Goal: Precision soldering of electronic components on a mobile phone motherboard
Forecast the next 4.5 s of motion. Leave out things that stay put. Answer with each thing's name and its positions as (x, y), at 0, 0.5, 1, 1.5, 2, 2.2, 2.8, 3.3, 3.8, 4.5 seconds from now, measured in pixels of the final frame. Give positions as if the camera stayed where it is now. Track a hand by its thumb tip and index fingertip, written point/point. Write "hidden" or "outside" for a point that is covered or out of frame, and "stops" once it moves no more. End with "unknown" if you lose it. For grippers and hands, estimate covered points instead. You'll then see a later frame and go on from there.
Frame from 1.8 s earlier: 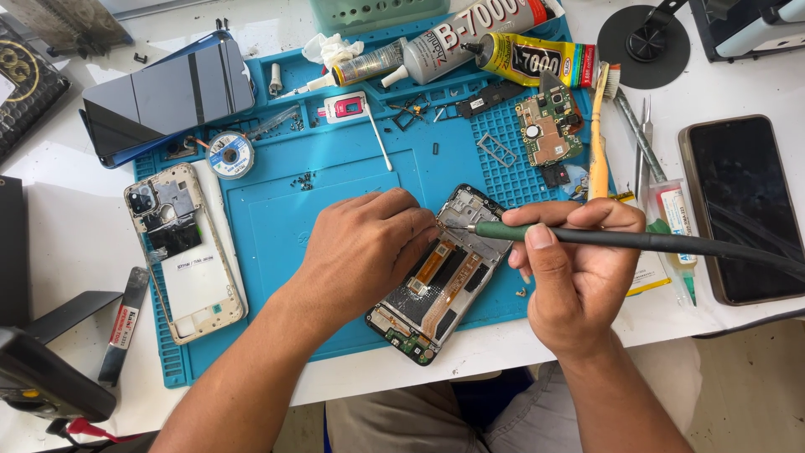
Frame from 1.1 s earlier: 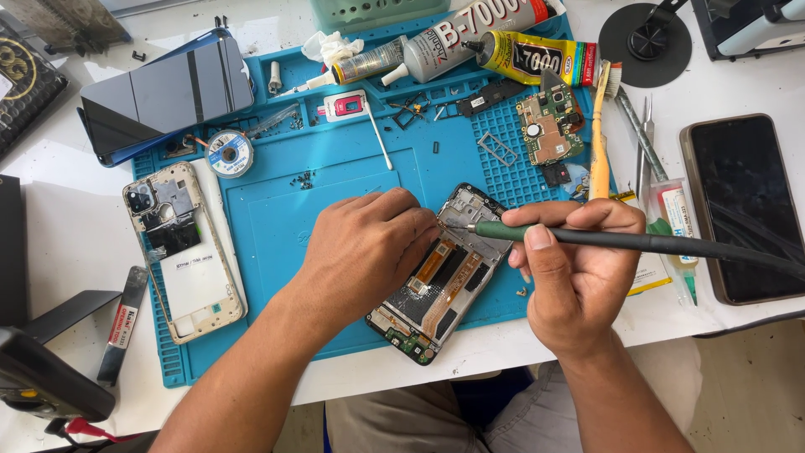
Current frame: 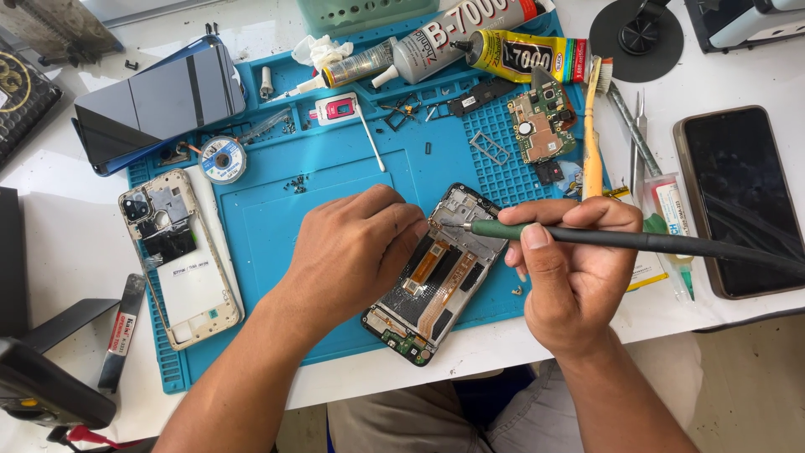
left hand: (422, 224)/(420, 220) (405, 222)/(395, 226) (397, 219)/(396, 222) (407, 222)/(400, 226) (419, 220)/(418, 218) stops

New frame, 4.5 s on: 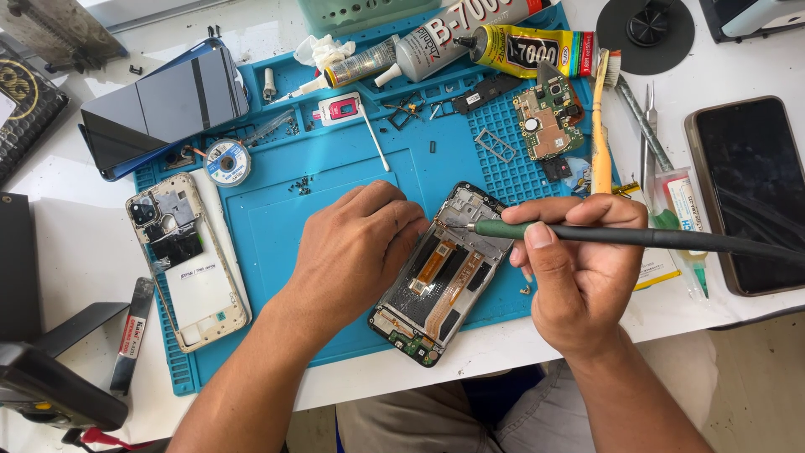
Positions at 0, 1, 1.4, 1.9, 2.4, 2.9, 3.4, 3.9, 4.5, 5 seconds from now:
left hand: (423, 220)/(420, 219) (430, 226)/(421, 218) (431, 224)/(427, 218) (434, 226)/(433, 219) (443, 241)/(436, 241) (440, 239)/(443, 234) (439, 231)/(442, 223) stops

